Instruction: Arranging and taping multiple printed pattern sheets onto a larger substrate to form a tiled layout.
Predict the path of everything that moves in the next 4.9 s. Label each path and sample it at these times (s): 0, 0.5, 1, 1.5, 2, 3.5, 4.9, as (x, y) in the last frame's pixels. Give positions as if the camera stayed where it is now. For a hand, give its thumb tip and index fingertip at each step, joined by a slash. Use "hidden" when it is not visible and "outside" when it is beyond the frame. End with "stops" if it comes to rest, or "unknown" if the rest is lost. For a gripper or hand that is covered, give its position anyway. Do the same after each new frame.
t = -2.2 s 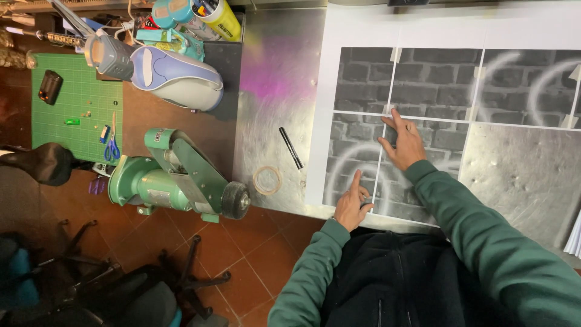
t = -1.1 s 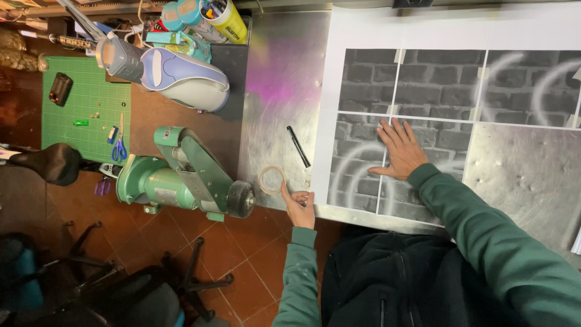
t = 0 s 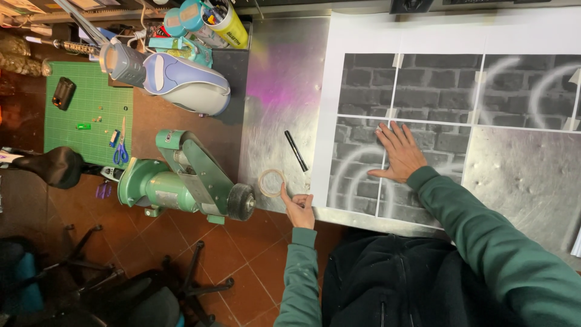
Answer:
left hand: (310, 197)/(282, 183) (378, 174)/(361, 140) (386, 160)/(367, 119) (387, 160)/(372, 121) (387, 159)/(372, 120) (390, 161)/(375, 120) (384, 166)/(380, 133)
right hand: (369, 174)/(379, 130) (368, 174)/(378, 128) (374, 169)/(384, 126) (396, 129)/(399, 117) (391, 119)/(404, 96) (395, 108)/(407, 89) (377, 211)/(396, 171)

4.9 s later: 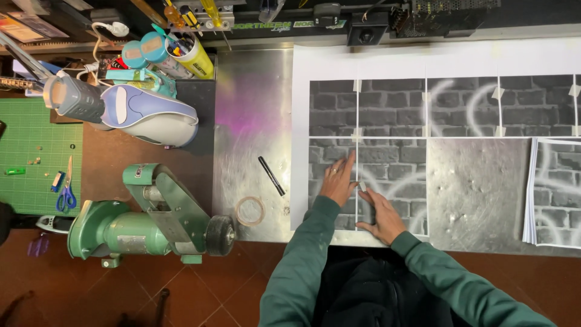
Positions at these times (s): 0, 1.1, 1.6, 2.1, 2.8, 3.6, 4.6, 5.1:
left hand: (357, 183)/(352, 153) (337, 232)/(351, 222) (340, 235)/(352, 221) (345, 236)/(351, 221) (350, 230)/(345, 215) (349, 235)/(341, 210) (352, 237)/(350, 212) (342, 239)/(339, 215)
right hand: (357, 226)/(369, 186) (352, 230)/(357, 226) (354, 228)/(355, 220) (353, 226)/(357, 220) (351, 229)/(363, 206) (347, 226)/(355, 207) (347, 225)/(356, 207) (367, 207)/(372, 207)

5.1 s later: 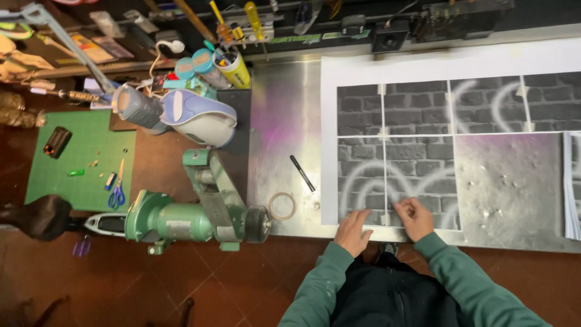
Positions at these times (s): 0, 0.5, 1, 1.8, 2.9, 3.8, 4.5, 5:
roll of masking tape: (281, 205) (296, 212) (343, 240) (335, 237) (320, 234) (319, 236) (328, 235) (359, 226)
left hand: (372, 236)/(369, 212) (305, 225)/(303, 222) (351, 244)/(347, 236) (355, 237)/(354, 231) (335, 245)/(338, 233) (335, 245)/(335, 235) (343, 244)/(343, 235) (369, 238)/(371, 229)
right hand: (396, 206)/(400, 206) (353, 233)/(352, 226) (354, 234)/(352, 230) (363, 228)/(363, 226) (382, 191)/(377, 164) (383, 179)/(388, 163) (376, 184)/(387, 163) (498, 221)/(498, 216)

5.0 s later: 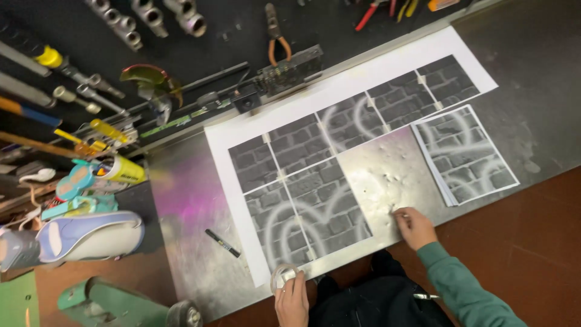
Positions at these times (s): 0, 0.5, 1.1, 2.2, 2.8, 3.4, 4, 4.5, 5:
roll of masking tape: (285, 278) (356, 241) (360, 234) (228, 287) (244, 289) stops
stack of printed sheets: (465, 155) (449, 162) (447, 162) (467, 171) (468, 171) (466, 168) (470, 166) (479, 164) (485, 158)
brick-pattern sheet with several white curves: hidden hidden hidden hidden hidden hidden hidden (440, 172) (392, 185)
left hand: (302, 282)/(300, 272) (373, 249)/(372, 239) (376, 244)/(375, 229) (249, 280)/(230, 269) (461, 194)/(441, 181) (470, 196)/(447, 181) (472, 193)/(454, 180) (427, 199)/(421, 198) (379, 227)/(374, 224)
right hand: (398, 218)/(397, 213) (485, 177)/(502, 164) (478, 177)/(498, 159) (494, 192)/(506, 186) (503, 189)/(504, 178) (507, 191)/(497, 174) (508, 192)/(499, 172) (514, 181)/(508, 163) (459, 197)/(451, 183)

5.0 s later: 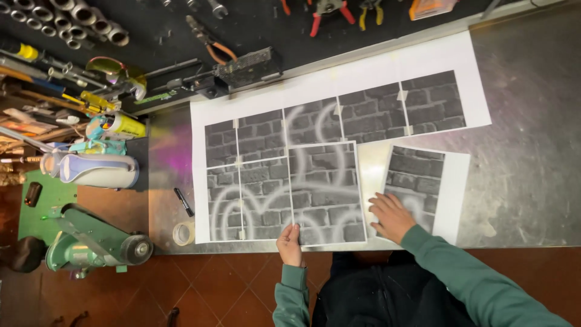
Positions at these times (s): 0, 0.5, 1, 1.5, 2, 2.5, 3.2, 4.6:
stack of printed sheets: (422, 195) (481, 204) (489, 210) stops
brick-pattern sheet with several white curves: (327, 193) (346, 198) (360, 216) (362, 214) (370, 215) (372, 217) (334, 208) (317, 197)
brick-pattern sheet with one white arc: hidden hidden hidden hidden hidden hidden (379, 207) (401, 190)
left hand: (295, 226)/(295, 223) (312, 225)/(314, 221) (333, 229)/(323, 215) (339, 219)/(318, 201) (332, 174)/(321, 157) (340, 185)/(333, 174) (309, 203)/(302, 198) (292, 196)/(287, 191)
right hand: (372, 225)/(371, 210) (431, 215)/(431, 205) (389, 219)/(394, 205) (392, 221)/(392, 215) (401, 220)/(403, 216) (402, 221)/(401, 210) (388, 215)/(392, 206) (316, 194)/(316, 170)

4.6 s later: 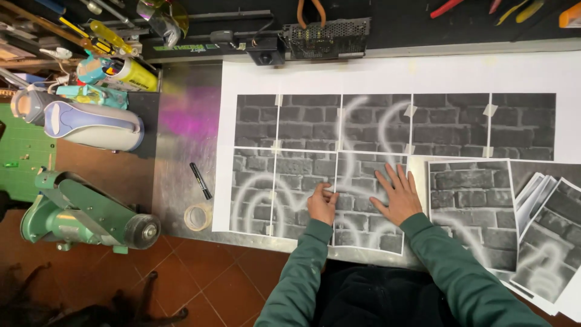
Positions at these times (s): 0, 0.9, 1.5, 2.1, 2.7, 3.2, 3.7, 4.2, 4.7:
left hand: (336, 195)/(330, 187) (339, 205)/(331, 198) (337, 208)/(328, 199) (335, 241)/(326, 230) (334, 239)/(326, 237) (334, 241)/(327, 239) (324, 249)/(323, 238) (331, 234)/(324, 227) (331, 232)/(327, 223)

